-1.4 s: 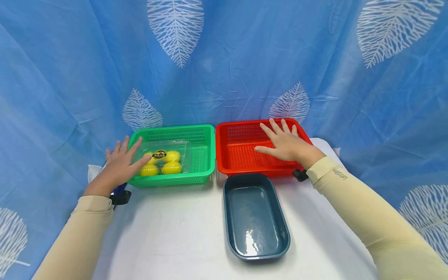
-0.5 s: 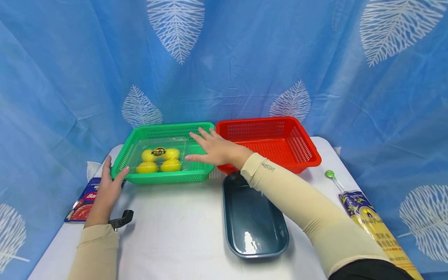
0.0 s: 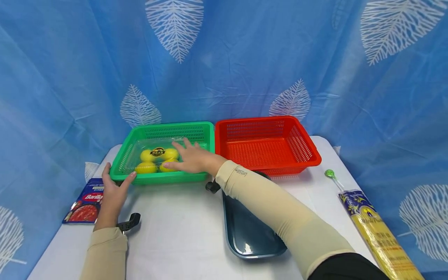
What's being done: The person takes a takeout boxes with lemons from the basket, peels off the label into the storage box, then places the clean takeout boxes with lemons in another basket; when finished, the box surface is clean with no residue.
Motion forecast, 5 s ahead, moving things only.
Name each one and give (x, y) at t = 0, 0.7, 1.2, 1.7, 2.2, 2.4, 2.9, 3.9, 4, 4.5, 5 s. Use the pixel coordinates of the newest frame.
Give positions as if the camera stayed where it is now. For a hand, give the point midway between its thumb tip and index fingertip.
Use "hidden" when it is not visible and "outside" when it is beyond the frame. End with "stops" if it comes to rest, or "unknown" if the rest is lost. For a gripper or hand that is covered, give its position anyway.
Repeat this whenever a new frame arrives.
clear plastic takeout box of lemons: (159, 156) (159, 156) (159, 156) (160, 155) (160, 155) (160, 153) (161, 149) (164, 145) (164, 144) (165, 147) (165, 152)
black and gold label sticker: (158, 152) (158, 152) (158, 152) (159, 151) (158, 150) (159, 148) (162, 143) (166, 137) (166, 137) (166, 138) (166, 144)
right hand: (168, 153) (171, 153) (175, 151) (177, 151) (178, 149) (179, 148) (182, 143) (189, 139) (190, 138) (192, 140) (193, 145)

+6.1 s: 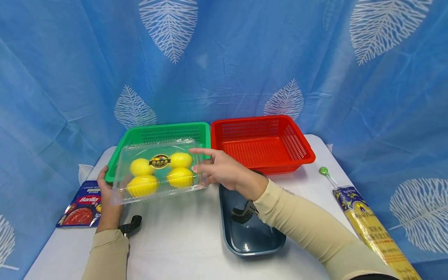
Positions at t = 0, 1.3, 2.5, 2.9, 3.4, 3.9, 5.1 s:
clear plastic takeout box of lemons: (160, 170) (167, 203) (172, 210) stops
black and gold label sticker: (160, 161) (167, 193) (172, 202) (171, 203) (171, 204) stops
left hand: (116, 171) (116, 170) (117, 170) (117, 170) (117, 170) (117, 170) (101, 170)
right hand: (191, 161) (200, 192) (203, 201) (200, 202) (199, 203) (197, 209) (199, 208)

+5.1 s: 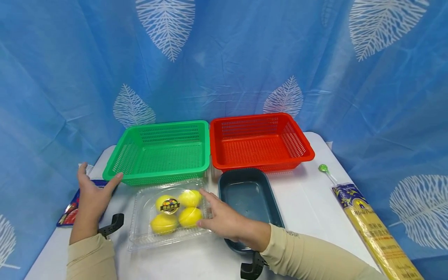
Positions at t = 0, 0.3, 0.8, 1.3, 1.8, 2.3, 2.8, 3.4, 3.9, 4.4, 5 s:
left hand: (100, 169) (106, 181) (142, 207) (145, 204) stops
right hand: (198, 207) (197, 207) (198, 206) (197, 207) (196, 207) (201, 190) (185, 187) (171, 201) stops

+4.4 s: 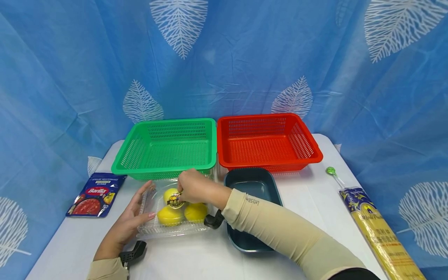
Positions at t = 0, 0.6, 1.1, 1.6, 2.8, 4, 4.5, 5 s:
black and gold label sticker: (175, 201) (175, 203) (174, 203) (172, 205) (188, 193) (235, 189) (247, 204) (249, 208)
right hand: (183, 197) (179, 198) (180, 198) (177, 197) (192, 190) (240, 185) (253, 198) (257, 200)

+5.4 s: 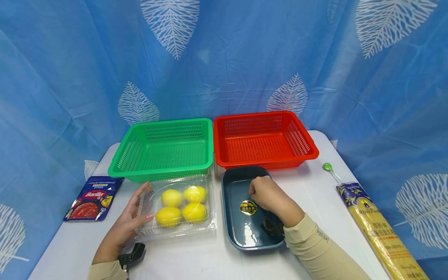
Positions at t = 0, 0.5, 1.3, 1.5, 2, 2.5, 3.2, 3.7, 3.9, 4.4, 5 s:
clear plastic takeout box of lemons: (176, 205) (176, 205) (176, 206) (176, 206) (176, 206) (176, 205) (176, 205) (175, 205) (175, 207) (173, 214) (181, 201)
left hand: (151, 198) (151, 198) (151, 199) (150, 198) (151, 198) (151, 198) (150, 196) (147, 196) (145, 197) (143, 199) (144, 184)
right hand: (254, 195) (255, 178) (290, 159) (290, 157) (294, 154) stops

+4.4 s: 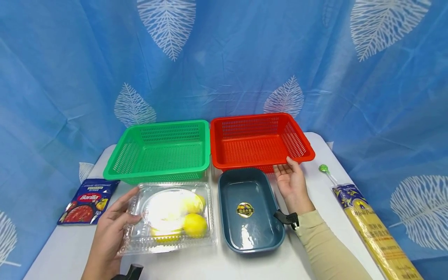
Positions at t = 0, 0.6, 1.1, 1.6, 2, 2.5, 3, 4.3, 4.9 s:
clear plastic takeout box of lemons: (169, 216) (177, 203) (184, 177) (195, 162) (198, 149) (213, 139) (230, 136) (250, 137) (252, 140)
left hand: (139, 202) (139, 186) (145, 160) (159, 147) (164, 136) (181, 125) (200, 122) (229, 120) (231, 123)

